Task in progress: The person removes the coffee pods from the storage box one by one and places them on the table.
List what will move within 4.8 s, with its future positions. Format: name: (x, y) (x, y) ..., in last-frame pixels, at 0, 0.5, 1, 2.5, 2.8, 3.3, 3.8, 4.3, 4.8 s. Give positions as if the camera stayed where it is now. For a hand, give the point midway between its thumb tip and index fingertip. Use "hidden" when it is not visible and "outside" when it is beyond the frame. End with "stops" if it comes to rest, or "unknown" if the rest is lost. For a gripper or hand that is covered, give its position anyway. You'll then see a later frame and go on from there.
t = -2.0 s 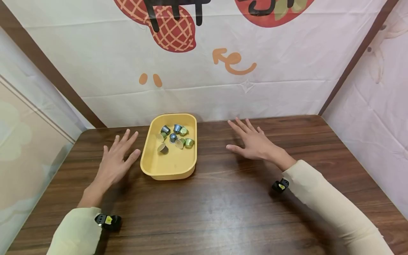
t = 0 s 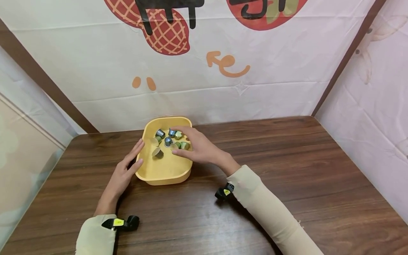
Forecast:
dark brown coffee pod: (158, 153) (158, 153) (158, 153) (156, 156) (157, 159) (157, 155) (167, 141) (176, 134) (190, 126)
right hand: (164, 140) (156, 147) (150, 149) (146, 159) (146, 161) (147, 157) (155, 144) (166, 137) (180, 127)

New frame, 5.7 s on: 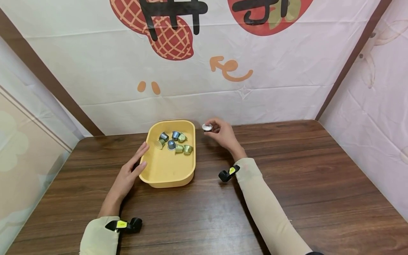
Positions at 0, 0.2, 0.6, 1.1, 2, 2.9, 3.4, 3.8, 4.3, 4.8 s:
right hand: (197, 129) (198, 131) (199, 134) (199, 135) (199, 135) (199, 130) (193, 124) (183, 128) (172, 139) (166, 147)

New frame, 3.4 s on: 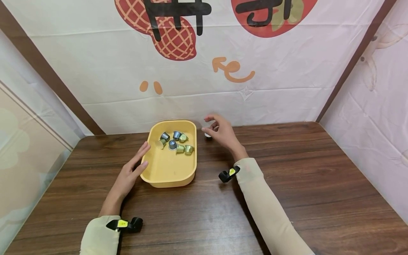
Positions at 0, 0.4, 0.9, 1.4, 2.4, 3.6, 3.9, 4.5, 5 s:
green coffee pod: (180, 149) (180, 149) (180, 149) (180, 149) (178, 151) (174, 151) (174, 147) (178, 140) (191, 130)
right hand: (195, 125) (185, 128) (174, 139) (168, 147) (167, 152) (165, 154) (165, 150) (168, 142) (181, 131)

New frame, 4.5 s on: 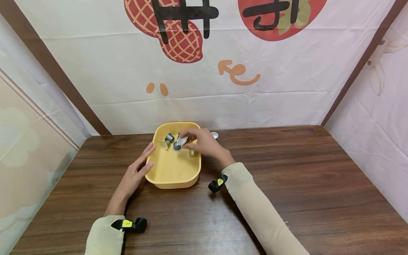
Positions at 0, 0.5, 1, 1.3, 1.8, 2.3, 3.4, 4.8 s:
green coffee pod: (183, 141) (196, 132) (212, 124) (218, 124) (223, 129) (225, 134) (224, 135) hidden
right hand: (173, 143) (186, 133) (202, 125) (207, 125) (213, 129) (215, 135) (215, 134) (192, 130)

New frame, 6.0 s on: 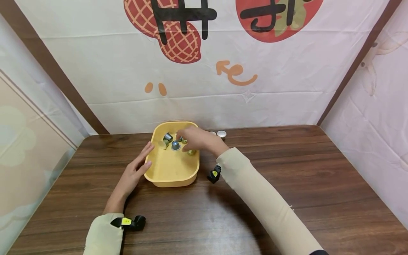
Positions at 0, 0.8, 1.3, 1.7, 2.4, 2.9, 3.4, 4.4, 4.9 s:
green coffee pod: (192, 152) (178, 156) (175, 159) (174, 161) (173, 160) (174, 159) (173, 155) (186, 139) (200, 130)
right hand: (172, 146) (168, 152) (163, 156) (163, 160) (164, 163) (164, 163) (163, 159) (176, 140) (188, 131)

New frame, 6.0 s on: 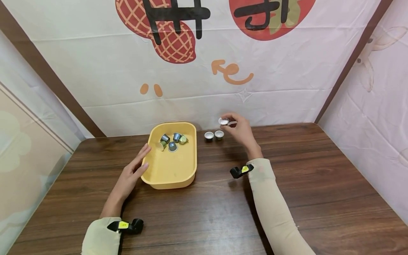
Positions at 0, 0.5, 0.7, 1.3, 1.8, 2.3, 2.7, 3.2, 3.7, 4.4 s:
green coffee pod: (224, 122) (229, 125) (229, 129) (229, 133) stops
right hand: (213, 122) (218, 126) (219, 129) (219, 134) (219, 134) (218, 134) (218, 132) (218, 128) (204, 127) (175, 132)

